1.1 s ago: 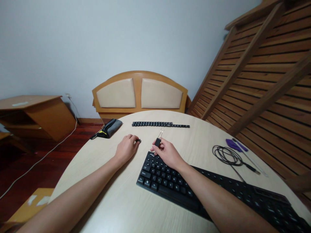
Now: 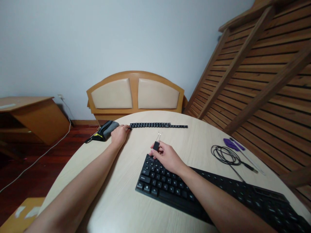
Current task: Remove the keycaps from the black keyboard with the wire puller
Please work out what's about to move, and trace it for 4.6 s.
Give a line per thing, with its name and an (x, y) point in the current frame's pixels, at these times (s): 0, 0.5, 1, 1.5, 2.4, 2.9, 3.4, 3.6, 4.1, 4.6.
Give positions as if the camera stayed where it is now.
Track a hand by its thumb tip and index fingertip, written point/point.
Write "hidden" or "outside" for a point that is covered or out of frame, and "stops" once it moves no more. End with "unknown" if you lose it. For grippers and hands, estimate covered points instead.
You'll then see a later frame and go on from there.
black wire keycap puller: (156, 146) (156, 146) (153, 145) (159, 154) (162, 154) (159, 157) (159, 157) (160, 157) (160, 157) (165, 151)
left hand: (129, 130)/(130, 128) (129, 130)/(130, 127) (138, 137)/(140, 134) (148, 163)/(157, 156) (152, 173)/(152, 165) (152, 172)/(156, 163) (154, 171)/(153, 166) stops
right hand: (152, 150)/(151, 148) (151, 150)/(150, 149) (150, 152)/(150, 154) (153, 158)/(153, 155) (155, 158)/(155, 156) (152, 161)/(151, 161) (154, 161)/(152, 162) (154, 161)/(153, 162) (154, 160)/(152, 161) (158, 153)/(158, 154)

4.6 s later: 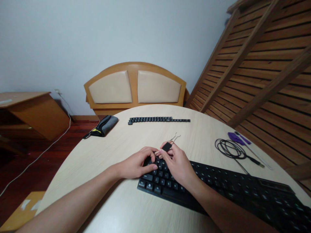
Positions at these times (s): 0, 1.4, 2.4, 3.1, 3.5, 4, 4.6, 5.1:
small black keycap: hidden (144, 142) (142, 141) (136, 123) stops
left hand: (157, 168)/(155, 164) (144, 142)/(144, 142) (141, 143)/(142, 141) (137, 123)/(138, 121) (134, 123)/(135, 122) (134, 124)/(134, 122) (134, 124)/(135, 121) (149, 149)/(154, 146)

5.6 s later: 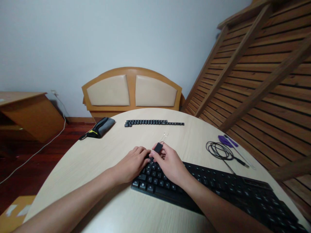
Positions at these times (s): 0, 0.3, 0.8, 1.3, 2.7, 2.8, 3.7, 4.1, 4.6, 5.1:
black wire keycap puller: (158, 148) (160, 150) (207, 137) (199, 139) (160, 146) (159, 147) (160, 148) (160, 147) (159, 148) (157, 149)
black keyboard: (200, 188) (195, 185) (192, 184) (192, 184) (195, 176) stops
coiled black USB cable: (220, 151) (220, 151) (215, 152) (204, 149) (204, 142) stops
left hand: (149, 160)/(152, 156) (145, 159)/(148, 154) (146, 159)/(152, 153) (149, 198)/(158, 155) (149, 152)/(150, 157) (148, 153)/(150, 157) (149, 160)/(151, 156) stops
right hand: (152, 152)/(152, 151) (154, 157)/(154, 158) (206, 143)/(209, 148) (200, 143)/(201, 149) (152, 150)/(152, 155) (152, 151)/(151, 155) (153, 152)/(152, 156) (154, 151)/(153, 149) (154, 151)/(151, 149) (153, 152)/(147, 151)

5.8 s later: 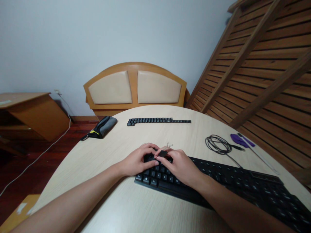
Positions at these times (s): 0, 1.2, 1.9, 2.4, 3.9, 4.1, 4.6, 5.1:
black wire keycap puller: (163, 153) (164, 152) (164, 152) (167, 148) (171, 144) stops
left hand: (159, 164)/(160, 159) (159, 164)/(161, 161) (159, 164)/(160, 158) (158, 163)/(159, 159) (138, 124)/(138, 122) (138, 125)/(138, 123) stops
right hand: (158, 157)/(152, 156) (159, 155)/(155, 157) (159, 156)/(155, 157) (162, 151)/(161, 152) (165, 146)/(164, 147) stops

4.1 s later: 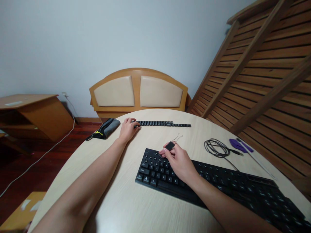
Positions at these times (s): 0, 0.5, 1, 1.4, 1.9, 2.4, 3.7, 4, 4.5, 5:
black wire keycap puller: (170, 146) (170, 146) (170, 146) (169, 146) (168, 148) (166, 149) (164, 152) (165, 151) stops
left hand: (140, 127)/(139, 125) (138, 127)/(139, 126) (137, 127)/(138, 125) (138, 127)/(139, 124) (156, 163)/(158, 155) (158, 168)/(158, 156) (162, 168)/(160, 157) stops
right hand: (164, 148)/(164, 148) (164, 148)/(163, 149) (163, 148)/(163, 149) (163, 149)/(163, 150) (162, 151)/(161, 151) (161, 153)/(160, 150) (159, 156)/(160, 158) (159, 154)/(158, 154) stops

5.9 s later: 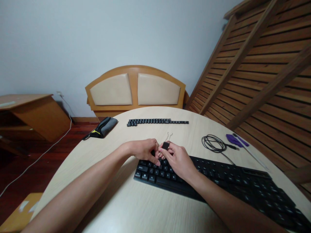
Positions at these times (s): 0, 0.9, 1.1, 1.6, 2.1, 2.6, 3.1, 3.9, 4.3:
small black keycap: hidden (148, 139) (149, 138) (149, 137) (138, 124) stops
left hand: (161, 166)/(156, 162) (149, 142)/(146, 141) (149, 141)/(146, 141) (148, 140)/(148, 137) (139, 126)/(140, 124) (138, 126)/(139, 124) (140, 127)/(141, 128) stops
right hand: (159, 148)/(158, 151) (162, 144)/(162, 146) stops

